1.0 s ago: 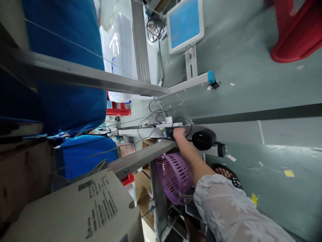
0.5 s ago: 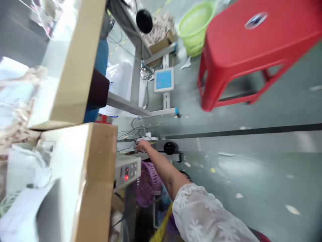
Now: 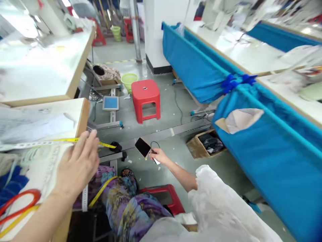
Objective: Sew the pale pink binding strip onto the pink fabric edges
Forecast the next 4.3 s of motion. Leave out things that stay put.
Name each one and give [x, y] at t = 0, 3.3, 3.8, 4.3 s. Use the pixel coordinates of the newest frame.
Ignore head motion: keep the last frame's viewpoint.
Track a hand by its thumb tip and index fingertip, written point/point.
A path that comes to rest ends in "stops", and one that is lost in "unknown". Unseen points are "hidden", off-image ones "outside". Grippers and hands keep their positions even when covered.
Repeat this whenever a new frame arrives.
smartphone: [143, 147] [147, 209] [144, 210] [138, 217]
white charger with black cable: [156, 159] [211, 156] [214, 162] [214, 162]
left hand: [102, 155]/[102, 143] [134, 204]/[153, 195] [130, 208]/[153, 200] [121, 218]/[145, 202]
right hand: [145, 153]/[145, 153] [205, 151]/[207, 152] unknown

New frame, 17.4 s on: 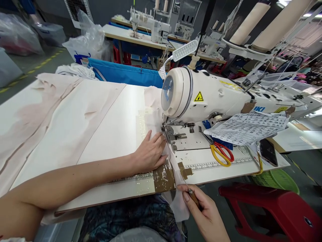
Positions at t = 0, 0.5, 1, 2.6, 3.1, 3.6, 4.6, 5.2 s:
wooden-handled awl: [192, 194] [184, 206] [183, 201] [188, 199] hidden hidden hidden [203, 149]
pale pink fabric piece: [157, 126] [157, 125] [156, 124] [152, 121] [149, 127] [142, 119] [138, 128] [138, 131]
left hand: [168, 155]/[167, 142] [160, 142]/[162, 138] [162, 146]/[162, 139] [154, 131]/[154, 132] [148, 124]/[146, 126] [139, 108]/[138, 105] [129, 123]/[132, 115] [125, 118]/[125, 110]
right hand: [184, 193]/[177, 189] [177, 194]/[170, 185] [176, 198]/[170, 196] [183, 194]/[175, 183] [201, 148]/[198, 141] [202, 148]/[199, 142] [188, 123]/[192, 120] [177, 148]/[176, 146]

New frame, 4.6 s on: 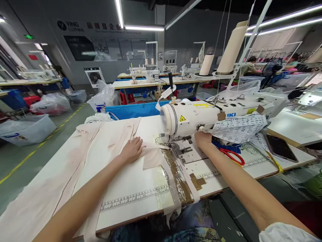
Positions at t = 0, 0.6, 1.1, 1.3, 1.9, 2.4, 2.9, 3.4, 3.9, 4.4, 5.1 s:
pale pink fabric piece: [150, 151] [150, 153] [146, 153] [145, 152] [143, 152] [145, 155] [147, 158] stops
small metal thread snips: hidden [182, 157] [150, 149] [142, 142] [138, 141] [138, 142] [144, 146] [144, 146] [146, 148] [149, 149] [151, 152]
left hand: [142, 148]/[143, 141] [138, 144]/[137, 138] [141, 153]/[140, 146] [141, 154]/[140, 146] [140, 154]/[138, 145] [140, 154]/[138, 145] [140, 153]/[141, 149] [142, 156]/[143, 150] [142, 157]/[143, 151] stops
right hand: [191, 138]/[194, 134] [184, 159]/[183, 159] [152, 150]/[152, 152] [144, 142]/[144, 143] [139, 141]/[137, 140] [139, 141]/[137, 141] [145, 145]/[144, 147] [145, 145]/[144, 146] [147, 148]/[147, 149] [150, 148]/[148, 148] [152, 151]/[152, 153]

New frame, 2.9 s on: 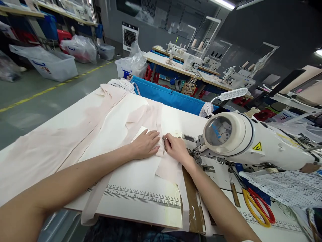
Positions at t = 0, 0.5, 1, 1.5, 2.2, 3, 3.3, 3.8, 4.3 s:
pale pink fabric piece: [164, 155] [165, 157] [165, 158] [165, 159] [165, 158] [164, 154] [165, 155] [170, 159] [170, 160]
small metal thread snips: [164, 140] [163, 140] [165, 143] [168, 145] [170, 150] [169, 143] [168, 143] [175, 149] [176, 149]
left hand: [159, 147]/[160, 141] [160, 151]/[161, 143] [160, 151]/[161, 144] [160, 152]/[163, 144] [161, 155]/[164, 146] [161, 152]/[165, 145] [161, 152]/[165, 146] [167, 154]/[171, 149] [165, 158]/[171, 152]
right hand: [166, 140]/[164, 140] [165, 139]/[163, 139] [168, 144]/[166, 144] [170, 145]/[167, 144] [172, 151]/[170, 152] [171, 144]/[168, 143] [171, 144]/[167, 143] [178, 152]/[173, 151] [179, 151]/[173, 148]

